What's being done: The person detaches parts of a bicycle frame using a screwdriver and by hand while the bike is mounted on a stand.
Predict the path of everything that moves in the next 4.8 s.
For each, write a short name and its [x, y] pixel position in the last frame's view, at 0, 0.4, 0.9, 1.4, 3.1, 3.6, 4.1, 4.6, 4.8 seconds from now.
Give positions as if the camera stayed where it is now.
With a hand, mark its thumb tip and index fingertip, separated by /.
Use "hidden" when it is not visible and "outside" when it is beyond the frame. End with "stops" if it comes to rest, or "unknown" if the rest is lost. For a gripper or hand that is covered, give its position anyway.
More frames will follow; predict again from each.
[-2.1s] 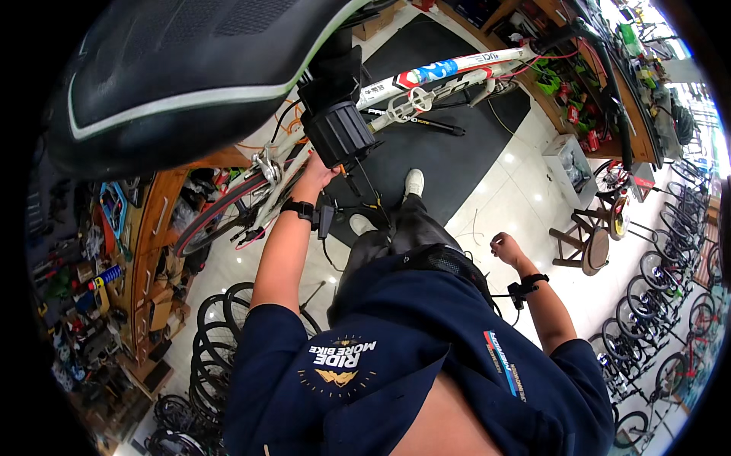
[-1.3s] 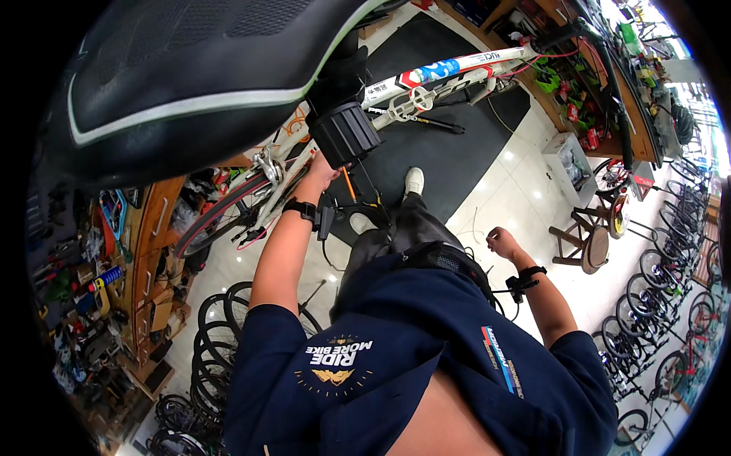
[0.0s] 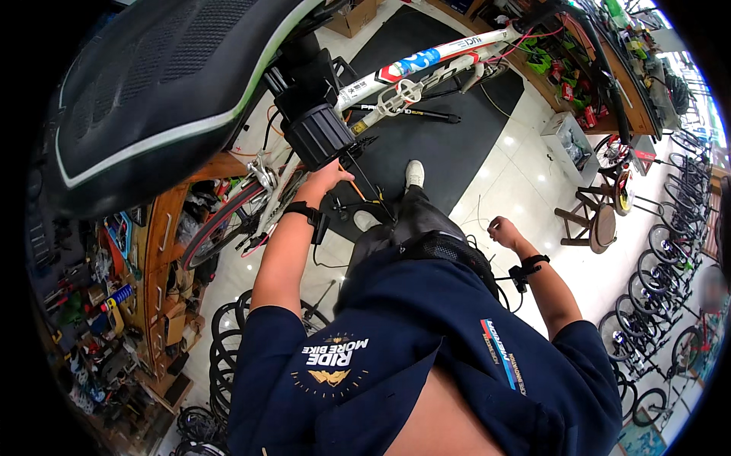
orange hex key: [354, 187] [352, 177] [347, 170] [331, 198] outside outside hidden hidden hidden
left hand: [356, 183]/[339, 158] [351, 167]/[337, 150] [339, 159]/[331, 149] [316, 180]/[310, 182] [525, 262]/[521, 261] [555, 254]/[548, 257] [514, 272]/[507, 274] [442, 261]/[434, 262] [429, 260]/[420, 260]
right hand: [489, 229]/[491, 228] [507, 236]/[509, 236] [520, 256]/[522, 256] [543, 229]/[542, 229] outside/[562, 2] outside [637, 86]/[623, 81] [606, 105]/[598, 102] [610, 96]/[604, 97]

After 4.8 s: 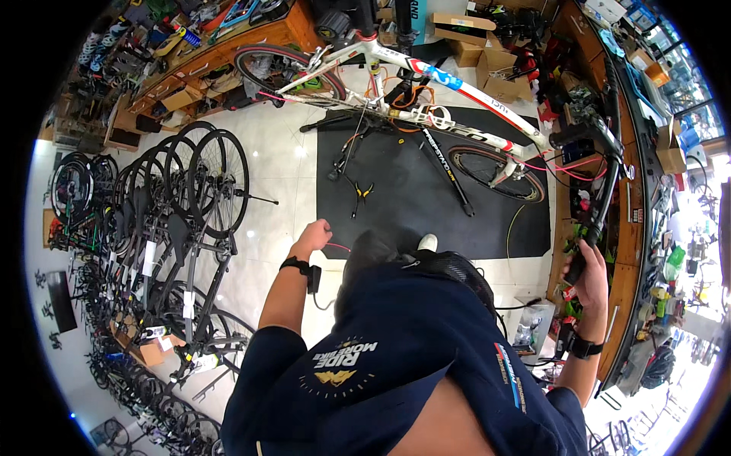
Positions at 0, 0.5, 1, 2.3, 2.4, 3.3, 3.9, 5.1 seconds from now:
white and red bicycle: [436, 80] [460, 89] [461, 91] [503, 134] [495, 126] [461, 65] [481, 68] [472, 69]
black bicycle pedal: hidden [359, 148] [359, 148] [333, 128] [355, 126] [327, 133] [397, 161] [375, 155]
left hand: [328, 233]/[325, 228] [333, 171]/[333, 170] [352, 171]/[347, 166] [334, 138]/[331, 134] [347, 139]/[344, 136] [327, 138]/[323, 134] [404, 173]/[398, 171] [374, 164]/[373, 165]
right hand: [582, 242]/[577, 243] [606, 230]/[598, 251] [619, 234]/[607, 246] [644, 225]/[647, 240] [650, 175]/[656, 185] [633, 106]/[633, 103] [635, 108]/[637, 104] [623, 98]/[624, 97]

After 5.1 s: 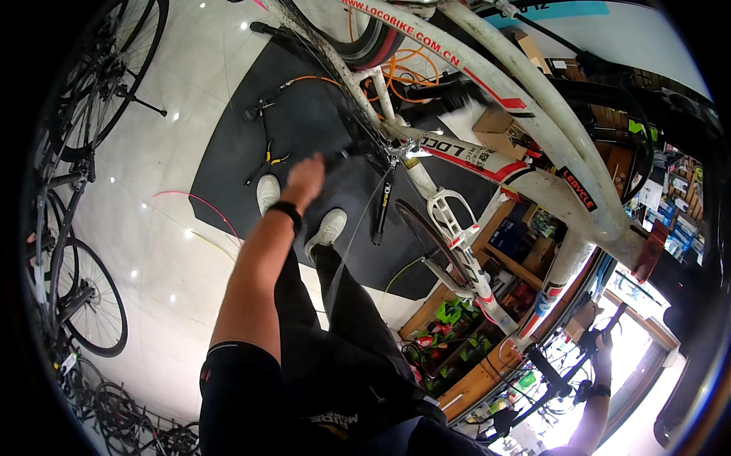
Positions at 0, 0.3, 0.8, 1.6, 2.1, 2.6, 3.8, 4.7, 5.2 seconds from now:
white and red bicycle: [543, 192] [545, 190] [546, 182] [550, 185] stops
black bicycle pedal: [329, 162] [279, 95] [385, 239] [300, 121] [361, 203] [279, 91] [337, 173] [316, 149] [351, 190]
left hand: [318, 167]/[315, 163] [268, 104]/[267, 86] [371, 243]/[368, 226] [283, 131]/[280, 111] [352, 212]/[348, 199] [269, 108]/[263, 93] [313, 175]/[309, 156] [294, 164]/[288, 153] [338, 199]/[334, 194]
right hand: [599, 334]/[599, 329] [601, 327]/[602, 326] [602, 320]/[604, 321] [602, 323]/[605, 320] [617, 333]/[612, 328] [617, 318]/[603, 320] [614, 330]/[612, 322] [603, 330]/[607, 322] [602, 321]/[606, 322]

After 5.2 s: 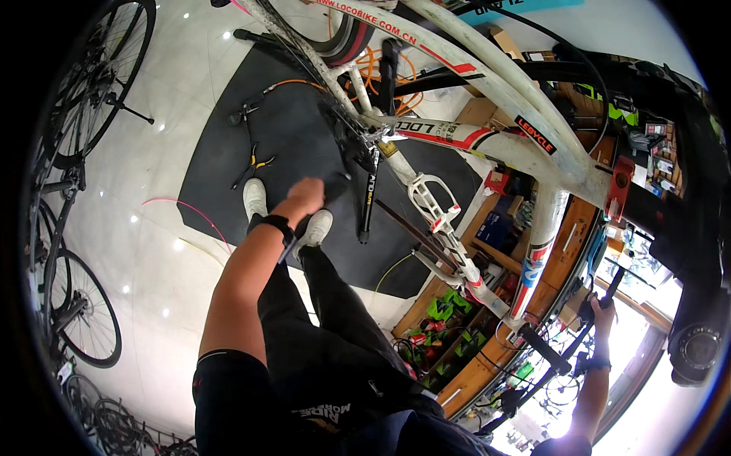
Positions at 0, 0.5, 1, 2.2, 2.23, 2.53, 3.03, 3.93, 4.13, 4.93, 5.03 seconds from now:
white and red bicycle: [528, 157] [524, 159] [519, 154] [514, 164] [514, 164] [526, 221] [512, 246] stops
black bicycle pedal: [332, 187] [262, 102] [335, 191] [274, 118] [265, 112] [295, 124] [340, 202] hidden hidden hidden hidden
left hand: [320, 195]/[316, 191] [246, 109]/[241, 101] [320, 195]/[316, 192] [265, 130]/[259, 119] [258, 124]/[251, 113] [284, 150]/[271, 130] [292, 231]/[297, 203] [220, 236]/[224, 217] [204, 235]/[211, 220] [230, 270]/[230, 253] [220, 278]/[219, 261]
right hand: [595, 299]/[600, 300] [596, 314]/[600, 297] [596, 310]/[601, 291] [597, 312]/[601, 300] [598, 312]/[602, 299] [588, 311]/[589, 304] [585, 326]/[582, 318] [585, 310]/[581, 300] [611, 345]/[606, 339] [571, 328]/[564, 320] [573, 321]/[566, 313]

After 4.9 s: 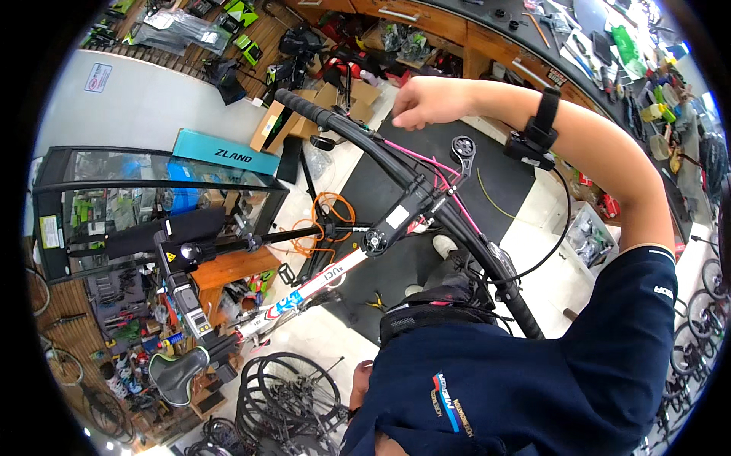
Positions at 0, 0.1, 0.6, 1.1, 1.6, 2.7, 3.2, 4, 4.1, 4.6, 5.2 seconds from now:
left hand: [373, 369]/[371, 363] [375, 375]/[373, 369] [388, 376]/[387, 373] [397, 373]/[397, 370] [400, 370]/[399, 367] [408, 367]/[408, 364] [409, 364]/[408, 362] [418, 359]/[412, 358] [415, 361]/[411, 360] [428, 363]/[420, 364] [420, 361]/[418, 362]
right hand: [396, 125]/[401, 124] [376, 139]/[382, 137] [380, 141]/[385, 133] [380, 140]/[387, 139] [320, 117]/[342, 107] [372, 141]/[379, 143] [368, 139]/[375, 147] [381, 125]/[392, 126] [375, 126]/[384, 128] stops

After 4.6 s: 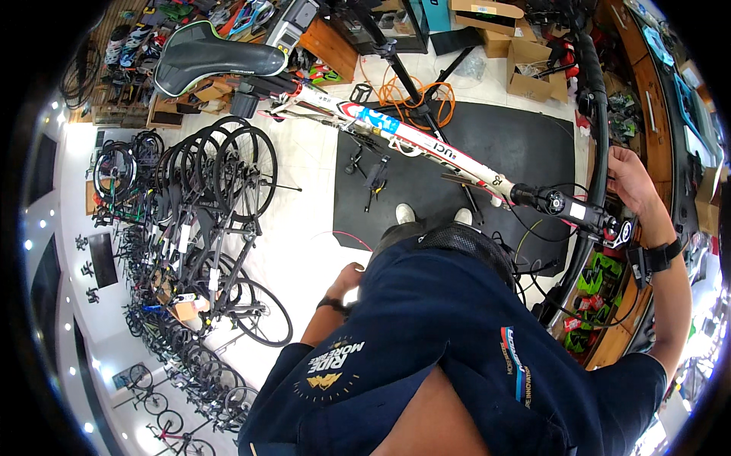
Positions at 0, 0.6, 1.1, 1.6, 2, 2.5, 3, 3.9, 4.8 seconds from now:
left hand: [365, 276]/[358, 269] [362, 268]/[359, 266] [367, 268]/[362, 265] [361, 268]/[357, 265] [360, 264]/[356, 260] [355, 265]/[353, 261] [350, 264]/[349, 259] [374, 192]/[387, 179] [377, 199]/[381, 185]
right hand: [600, 150]/[602, 159] [603, 147]/[601, 156] [606, 148]/[600, 156] [602, 150]/[595, 155] [605, 148]/[597, 155] [603, 147]/[598, 156] [611, 158]/[609, 167] [657, 409]/[668, 392] [547, 328]/[565, 326]

